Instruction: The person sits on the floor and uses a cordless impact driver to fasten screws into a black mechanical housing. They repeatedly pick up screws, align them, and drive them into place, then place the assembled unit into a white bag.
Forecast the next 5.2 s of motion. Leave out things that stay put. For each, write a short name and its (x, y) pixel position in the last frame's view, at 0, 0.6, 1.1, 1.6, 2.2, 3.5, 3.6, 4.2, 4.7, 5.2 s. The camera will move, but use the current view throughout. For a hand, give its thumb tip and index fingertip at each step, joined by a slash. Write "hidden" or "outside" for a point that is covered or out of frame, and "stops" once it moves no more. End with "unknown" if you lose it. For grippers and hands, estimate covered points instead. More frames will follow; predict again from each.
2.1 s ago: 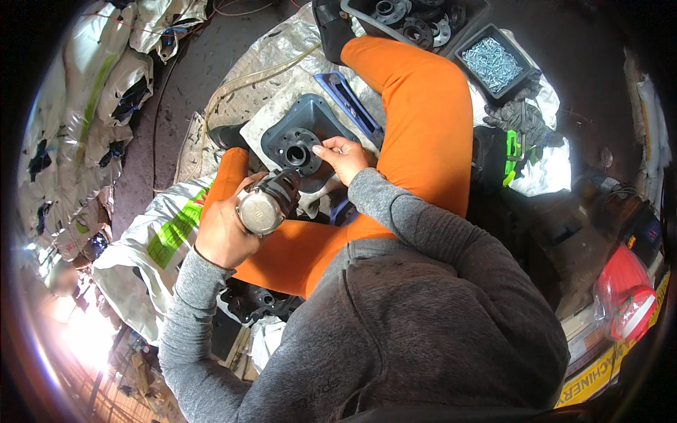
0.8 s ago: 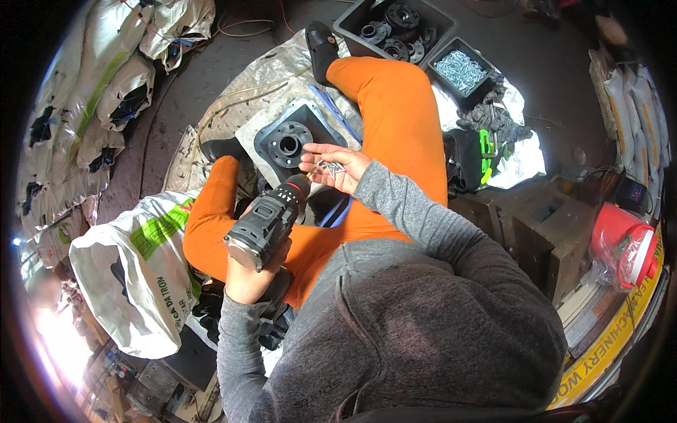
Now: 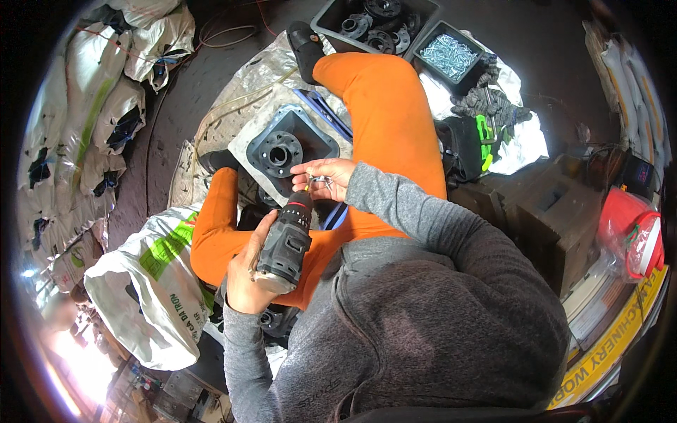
cordless drill driver: (285, 244) (279, 242) (249, 218) (258, 208) (259, 205) (262, 237) (262, 233) (231, 197) (229, 189) (237, 197)
left hand: (290, 263)/(272, 214) (290, 256)/(267, 207) (260, 228)/(255, 197) (265, 210)/(267, 178) (269, 207)/(263, 173) (277, 255)/(262, 220) (275, 250)/(265, 214) (241, 208)/(238, 188) (235, 192)/(235, 171) (244, 192)/(241, 167)
right hand: (307, 168)/(294, 172) (302, 167)/(291, 168) (306, 163)/(305, 166) (294, 174)/(299, 181) (295, 171)/(301, 178) (304, 166)/(298, 167) (302, 165)/(297, 167) (302, 140)/(298, 141) (285, 158)/(291, 156) (288, 163)/(292, 158)

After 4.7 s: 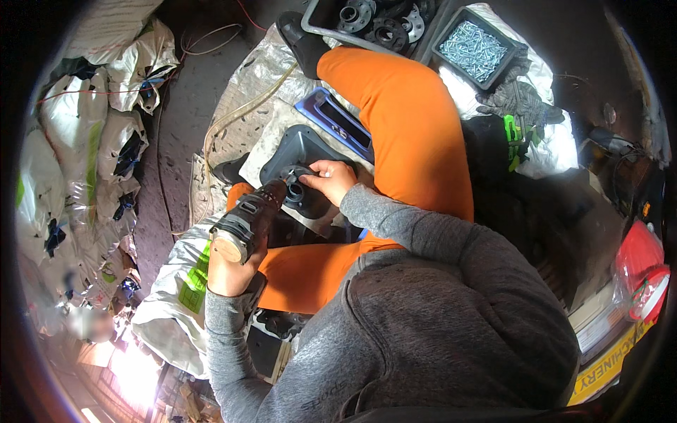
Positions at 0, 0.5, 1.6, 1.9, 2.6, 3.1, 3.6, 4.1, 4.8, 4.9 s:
cordless drill driver: (250, 221) (259, 228) (337, 285) (337, 285) (337, 285) (337, 285) (337, 285) (337, 276) (341, 269) (339, 271)
black horn housing with flange: (303, 167) (303, 167) (246, 354) (283, 330) stops
black square horn housing: hidden hidden hidden hidden (177, 311) (191, 301) (305, 173) stops
round black flange with holes: hidden hidden hidden hidden hidden hidden outside (290, 114) (305, 159) (303, 159)
left hand: (259, 243)/(254, 221) (267, 243)/(259, 217) (261, 368)/(257, 361) (274, 342)/(278, 336) (180, 303)/(174, 300) (173, 301)/(173, 285) (273, 182)/(261, 184) (326, 318)/(318, 293) (343, 303)/(312, 281) (342, 302)/(311, 282)
right hand: (301, 179)/(307, 173) (305, 185)/(308, 176) (255, 267)/(260, 264) (304, 177)/(297, 175) (329, 167)/(316, 162) (403, 11)/(395, 8) (378, 4)/outside (314, 99)/(314, 98) (301, 150)/(313, 134) (298, 151)/(310, 132)

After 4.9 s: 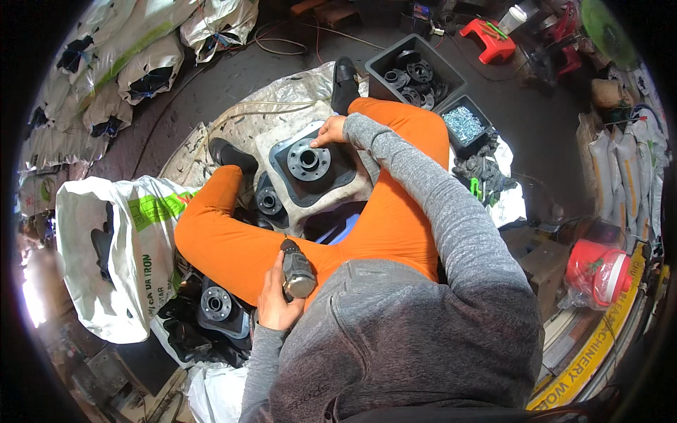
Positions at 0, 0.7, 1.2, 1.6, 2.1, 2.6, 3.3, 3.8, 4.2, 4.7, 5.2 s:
cordless drill driver: (296, 273) (273, 242) (274, 243) (271, 241) (234, 200) (237, 181) (235, 179) (229, 212) (266, 241) (270, 245) (266, 249)
handful of silver screws: hidden (341, 186) (331, 186) (326, 184) hidden hidden hidden hidden (340, 194) (336, 199) (331, 205)
left hand: (299, 292)/(279, 253) (304, 264)/(286, 215) (306, 259)/(286, 207) (299, 254)/(282, 204) (257, 204)/(252, 189) (262, 189)/(257, 172) (261, 182)/(258, 166) (259, 222)/(252, 205) (298, 258)/(289, 228) (306, 260)/(289, 214) (292, 260)/(282, 214)
right hand: (312, 148)/(324, 142) (334, 169)/(324, 160) (325, 167)/(319, 160) (325, 168)/(314, 164) (321, 155)/(322, 162) (310, 161)/(309, 168) (307, 168)/(310, 174) (332, 159)/(329, 159) (338, 178)/(332, 168) (332, 181)/(326, 174) (328, 189)/(318, 187)

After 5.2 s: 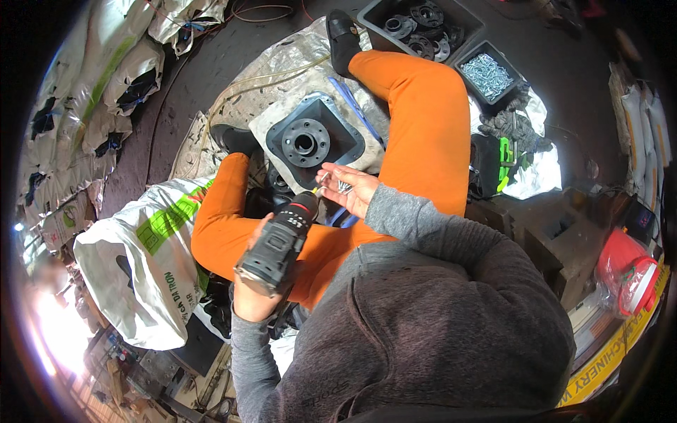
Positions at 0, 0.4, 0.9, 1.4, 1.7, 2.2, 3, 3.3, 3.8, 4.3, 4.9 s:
cordless drill driver: (277, 245) (253, 209) (260, 190) (269, 191) (265, 201) (291, 233) (279, 218) (265, 189) (285, 171) (287, 167) (290, 229)
handful of silver screws: (341, 186) hidden hidden hidden hidden (346, 166) (349, 168) hidden hidden hidden (345, 171)
left hand: (298, 265)/(279, 222) (267, 228)/(260, 207) (279, 219)/(267, 178) (283, 213)/(277, 179) (281, 222)/(273, 195) (315, 256)/(294, 215) (306, 244)/(294, 205) (286, 212)/(274, 185) (300, 199)/(284, 161) (301, 192)/(291, 153) (310, 253)/(297, 229)
right hand: (335, 169)/(325, 167) (337, 140)/(335, 141) (323, 143)/(323, 146) (323, 148)/(320, 154) (320, 142)/(321, 144) (342, 153)/(327, 143) (345, 154)/(336, 147) (331, 157)/(325, 157) (314, 163)/(315, 173) (315, 166)/(317, 174) (338, 160)/(324, 151)

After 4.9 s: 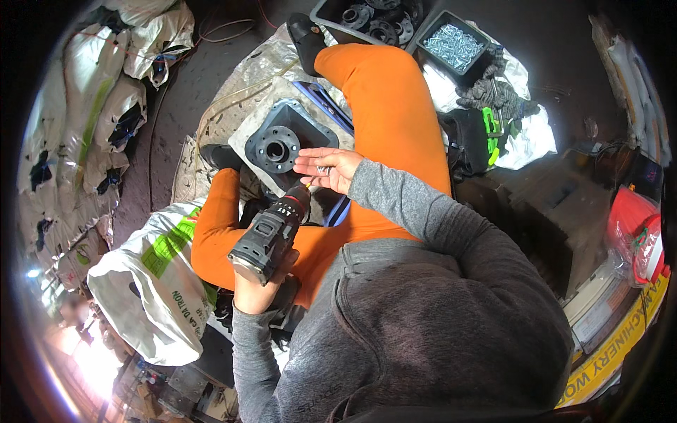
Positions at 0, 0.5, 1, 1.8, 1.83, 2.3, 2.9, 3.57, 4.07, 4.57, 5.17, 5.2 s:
cordless drill driver: (270, 236) (267, 238) (267, 251) (236, 229) (232, 223) (229, 187) (235, 194) (285, 260) (309, 283) stops
black square horn housing: (288, 144) (288, 144) (288, 144) (288, 144) (288, 144) (288, 143) (287, 141) (289, 147) (224, 264) (256, 306) (274, 307) (274, 307)
round black flange with holes: (276, 149) (276, 149) (276, 149) (276, 149) (276, 149) (280, 153) (279, 155) (285, 148) (233, 248) (239, 318) (264, 303) (264, 303)
black square horn housing: hidden hidden hidden hidden hidden hidden hidden hidden (151, 303) (151, 303) (152, 292) (154, 285)
handful of silver screws: (323, 170) (317, 177) (317, 185) hidden hidden hidden hidden hidden hidden hidden hidden hidden
left hand: (292, 256)/(277, 235) (290, 261)/(276, 243) (287, 270)/(260, 224) (257, 252)/(242, 222) (253, 244)/(240, 217) (243, 195)/(238, 176) (242, 200)/(240, 165) (291, 280)/(268, 242) (227, 288)/(230, 281) (254, 329)/(255, 321) (158, 310)/(155, 314) (158, 302)/(153, 308)
right hand: (313, 161)/(300, 155) (308, 167)/(291, 167) (304, 179)/(289, 185) (308, 141)/(303, 147) (308, 139)/(303, 143) (289, 151)/(296, 151) (288, 162)/(290, 161) (297, 136)/(303, 138) (244, 211)/(246, 220) (308, 132)/(302, 125) (331, 110)/(327, 110) (333, 110)/(329, 109)

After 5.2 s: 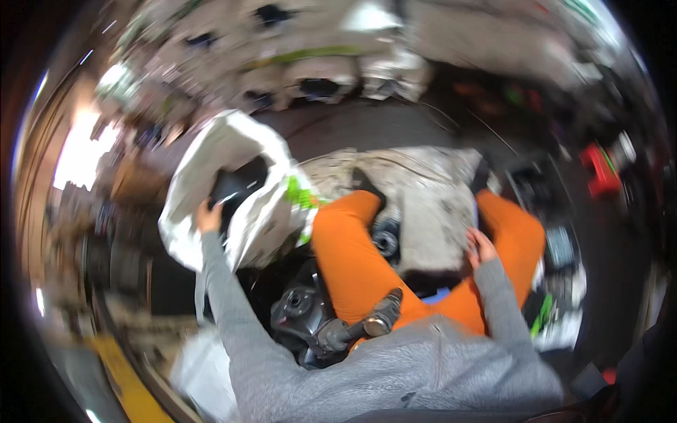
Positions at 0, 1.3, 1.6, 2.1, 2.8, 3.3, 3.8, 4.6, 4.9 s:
cordless drill driver: (362, 326) (362, 326) (362, 326) (362, 326) (353, 279) (389, 265) (391, 270) (374, 227) (382, 214)
black square horn housing: (233, 190) (404, 212) (442, 220) stops
round black flange with holes: hidden hidden (531, 177) (439, 216) (441, 218) (441, 218) (441, 218) (441, 218) (434, 221)
handful of silver screws: hidden hidden hidden hidden (467, 244) (455, 256) (450, 259) hidden hidden
left hand: (220, 203)/(206, 199) (376, 216)/(375, 208) (433, 233)/(431, 226) (362, 294)/(371, 280) (371, 301)/(371, 269) (405, 289)/(411, 257) (406, 289)/(419, 251) (390, 248)/(394, 226) (397, 231)/(397, 215)
right hand: (475, 230)/(470, 228) (531, 165)/(537, 181) (534, 169)/(541, 181) (451, 213)/(449, 221) (468, 231)/(459, 220) (458, 240)/(445, 228) (449, 244)/(435, 239) (457, 221)/(452, 226) (439, 218)/(438, 226)

